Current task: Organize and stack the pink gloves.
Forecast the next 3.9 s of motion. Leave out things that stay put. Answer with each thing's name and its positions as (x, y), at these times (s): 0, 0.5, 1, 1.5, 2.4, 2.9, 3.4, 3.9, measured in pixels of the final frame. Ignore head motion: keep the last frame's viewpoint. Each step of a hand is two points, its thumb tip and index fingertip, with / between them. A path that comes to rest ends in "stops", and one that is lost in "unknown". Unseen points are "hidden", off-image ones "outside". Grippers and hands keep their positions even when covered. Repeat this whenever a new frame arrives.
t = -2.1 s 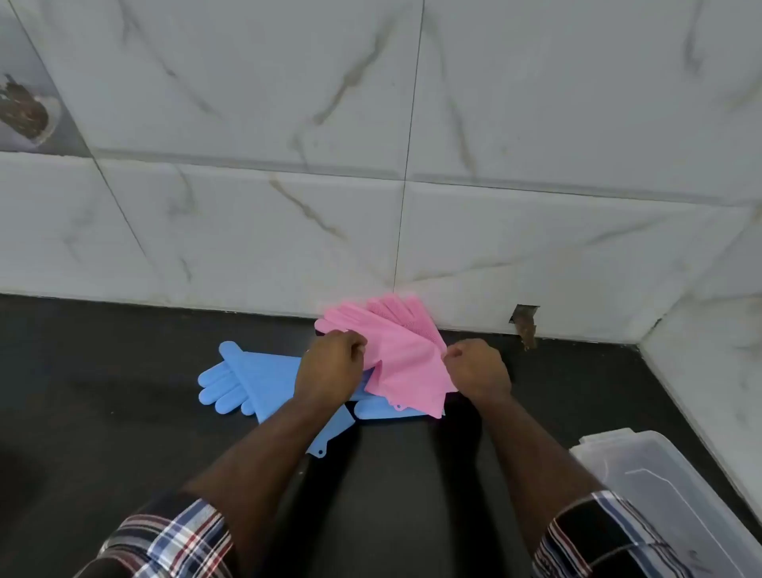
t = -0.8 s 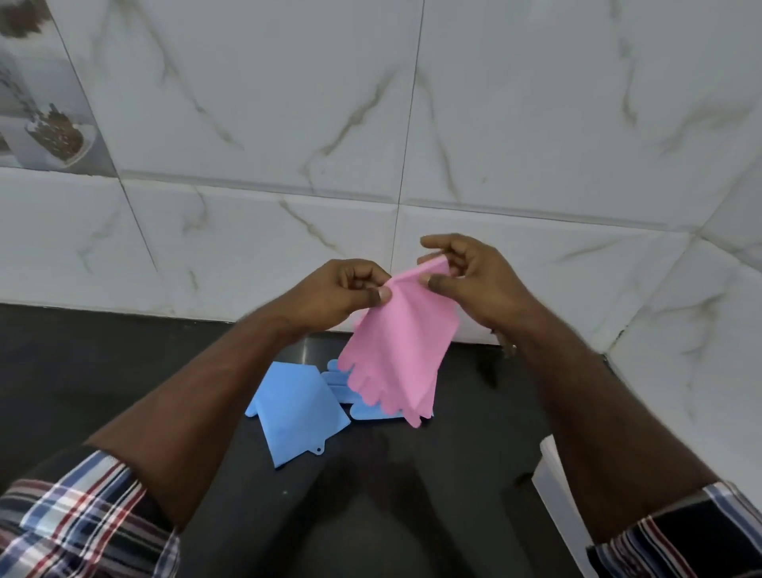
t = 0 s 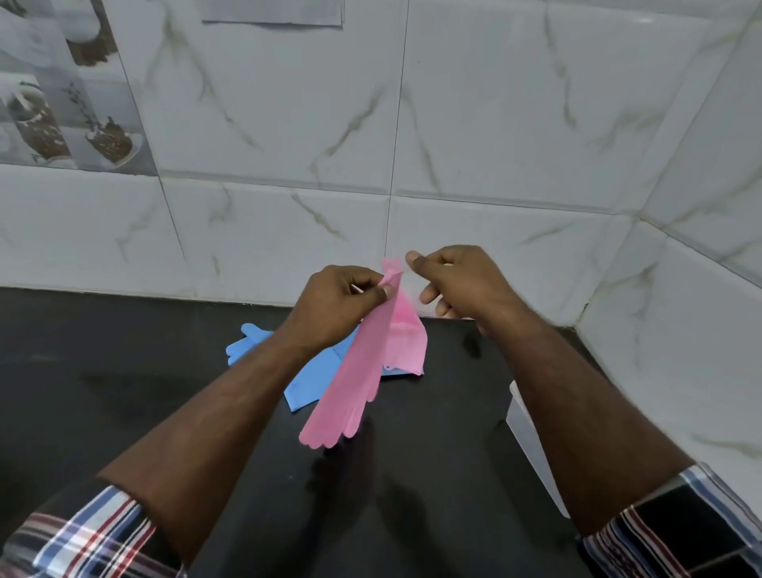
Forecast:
pink silicone glove: (357, 369) (364, 344) (372, 378) (372, 459) (375, 485) stops
pink silicone glove: (406, 337) (406, 337) (406, 337) (406, 337) (406, 337) (406, 337) (394, 331) (391, 292)
left hand: (388, 282)/(393, 293) (336, 351)/(342, 355) (306, 399)/(316, 401) (322, 489)/(324, 472) (315, 488)/(318, 482) (351, 423)/(355, 418) (352, 400)/(354, 393) (373, 350)/(358, 312)
right hand: (411, 252)/(419, 274) (390, 288)/(380, 279) (445, 307)/(431, 294) (447, 486)/(439, 468) (449, 489)/(446, 486) (421, 397)/(411, 380) (425, 396)/(419, 382) (414, 286)/(409, 254)

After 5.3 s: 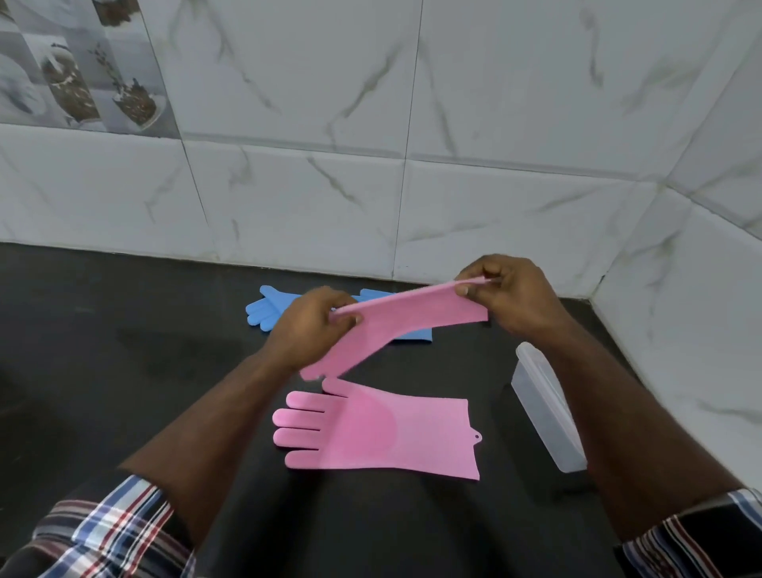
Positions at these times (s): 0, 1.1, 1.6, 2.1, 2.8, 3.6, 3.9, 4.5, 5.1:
pink silicone glove: (393, 317) (383, 344) (377, 421) (376, 424) (372, 431) stops
left hand: (358, 318)/(354, 322) (305, 324)/(313, 328) (276, 410)/(272, 406) (304, 459)/(312, 436) (287, 471)/(295, 456) (273, 419)/(271, 415) (272, 417)/(275, 405) (280, 451)/(272, 396) (274, 447)/(282, 398)
right hand: (459, 287)/(457, 286) (460, 341)/(454, 342) (468, 429)/(474, 410) (454, 465)/(448, 447) (460, 473)/(452, 461) (460, 405)/(464, 406) (464, 419)/(467, 401) (464, 434)/(468, 427) (470, 441)/(473, 432)

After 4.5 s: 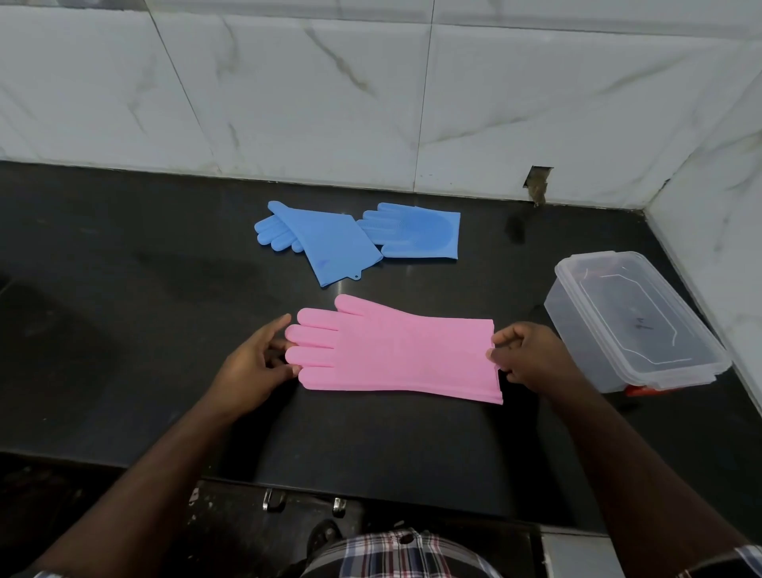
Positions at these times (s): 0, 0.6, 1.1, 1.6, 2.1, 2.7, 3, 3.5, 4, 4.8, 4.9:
pink silicone glove: hidden hidden hidden hidden hidden (422, 348) (446, 346) (405, 336) (332, 341) (345, 316) (341, 316)
pink silicone glove: (393, 352) (394, 353) (411, 354) (412, 355) (413, 353) (413, 346) (446, 341) (409, 335) (351, 366) (333, 364) (330, 366)
left hand: (300, 370)/(288, 317) (294, 366)/(298, 319) (397, 370)/(396, 307) (395, 378)/(396, 309) (394, 380)/(397, 309) (375, 366)/(371, 299) (434, 323)/(428, 287) (381, 295)/(386, 288) (435, 275)/(423, 286) (345, 284)/(347, 304) (327, 289)/(331, 310)
right hand: (490, 355)/(495, 348) (497, 362)/(500, 353) (482, 340)/(493, 330) (485, 372)/(480, 317) (488, 391)/(484, 325) (502, 376)/(498, 306) (496, 369)/(493, 298) (476, 345)/(475, 268) (419, 331)/(415, 260) (401, 333)/(420, 282) (393, 345)/(411, 296)

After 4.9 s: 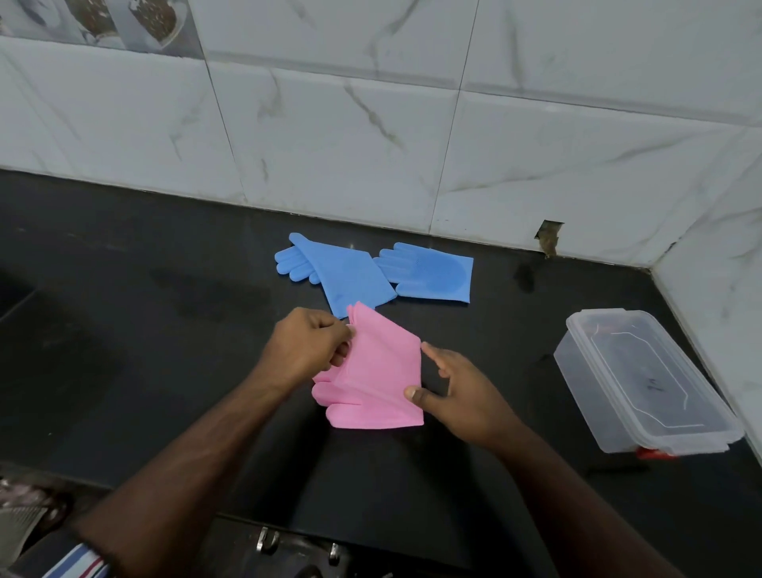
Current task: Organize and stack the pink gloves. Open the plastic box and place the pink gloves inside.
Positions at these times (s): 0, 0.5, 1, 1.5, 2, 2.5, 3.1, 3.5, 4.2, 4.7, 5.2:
pink silicone glove: (383, 367) (354, 379) (352, 378) (348, 379) (371, 382) (380, 380) (440, 390) stops
pink silicone glove: (343, 403) (352, 418) (351, 419) (348, 419) (368, 420) (370, 420) hidden hidden hidden hidden hidden
clear plastic box with red latches: (625, 397) (625, 397) (625, 397) (625, 397) (625, 397) (625, 397) (625, 397) (623, 395) (487, 378) (484, 376) (499, 358)
clear plastic lid: (651, 378) (651, 378) (651, 378) (651, 378) (651, 378) (651, 378) (651, 378) (633, 375) (487, 360) (482, 351) (588, 297)
left hand: (347, 326)/(350, 347) (313, 354)/(316, 377) (309, 355)/(310, 382) (309, 357)/(313, 377) (369, 364)/(371, 332) (366, 374)/(362, 333) (423, 350)/(409, 311) (501, 353)/(486, 318) (462, 333)/(461, 311) (456, 329)/(452, 305) (536, 285)/(550, 257)
right hand: (407, 387)/(425, 338) (393, 388)/(401, 350) (397, 381)/(398, 352) (395, 374)/(398, 347) (393, 374)/(401, 345) (393, 378)/(400, 346) (478, 371)/(494, 316) (646, 366)/(662, 347) (525, 334)/(522, 336) (527, 325)/(525, 312) (690, 279)/(648, 293)

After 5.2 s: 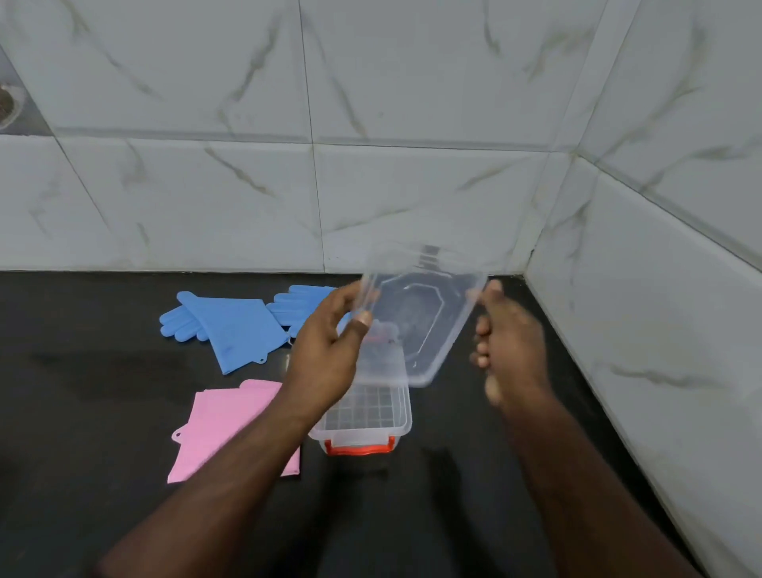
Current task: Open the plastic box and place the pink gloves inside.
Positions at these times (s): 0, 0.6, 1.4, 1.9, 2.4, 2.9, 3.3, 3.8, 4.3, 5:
pink silicone glove: (223, 423) (223, 423) (223, 423) (196, 437) (145, 414) (104, 421) (131, 421) (197, 416) (296, 374) (327, 367)
clear plastic lid: (417, 313) (458, 380) (453, 385) stops
left hand: (366, 311)/(372, 284) (390, 358)/(399, 326) (249, 397)/(261, 367) (232, 421)/(238, 390) (203, 399)/(210, 376) (201, 372)/(217, 378) (198, 377)/(211, 364) (229, 354)/(241, 341) (294, 320)/(300, 317) (309, 338)/(325, 351)
right hand: (492, 284)/(468, 301) (501, 403)/(500, 388) (234, 453)/(244, 415) (258, 419)/(304, 403) (237, 390)/(259, 370) (216, 448)/(195, 424) (250, 375)/(276, 350) (286, 357)/(309, 331) (359, 335)/(365, 308) (379, 340)/(385, 311)

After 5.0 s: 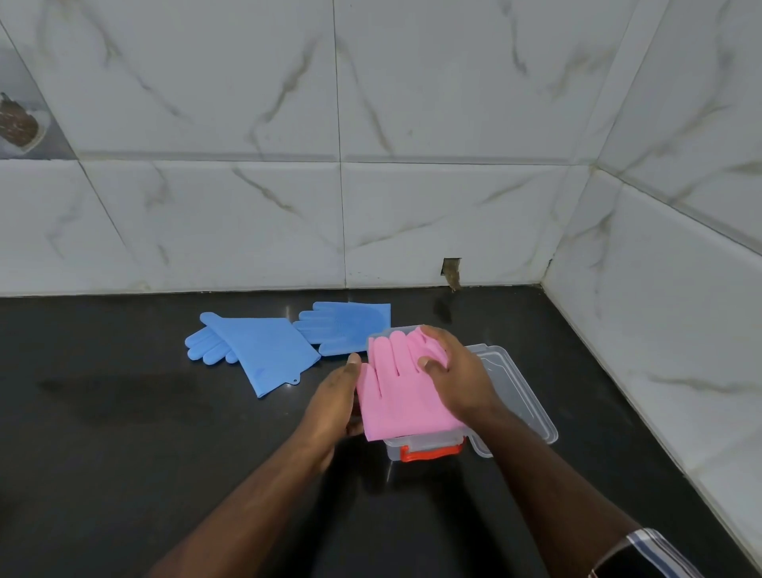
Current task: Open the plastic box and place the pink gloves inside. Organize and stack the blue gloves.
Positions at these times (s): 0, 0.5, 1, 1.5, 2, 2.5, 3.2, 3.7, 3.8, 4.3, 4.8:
pink silicone glove: (402, 391) (417, 385) (416, 401) (427, 398) (424, 394) (416, 408) (476, 390) (497, 393) stops
clear plastic box with red latches: (425, 439) (425, 439) (425, 439) (425, 439) (422, 393) (417, 392) (478, 392) (506, 393) stops
left hand: (357, 358)/(371, 371) (408, 366)/(392, 359) (413, 364)/(400, 361) (404, 410)/(401, 373) (393, 419)/(391, 392) (399, 408)/(401, 381) (475, 393)/(465, 376) (377, 376)/(381, 374) (342, 381)/(345, 379) (267, 381)/(263, 369) (308, 364)/(311, 359)
right hand: (423, 357)/(425, 327) (434, 355)/(433, 326) (412, 365)/(417, 346) (428, 375)/(416, 348) (448, 414)/(440, 385) (420, 400)/(417, 387) (485, 417)/(471, 378) (418, 354)/(410, 357) (378, 377)/(372, 373) (344, 385)/(339, 364) (360, 369)/(360, 342)

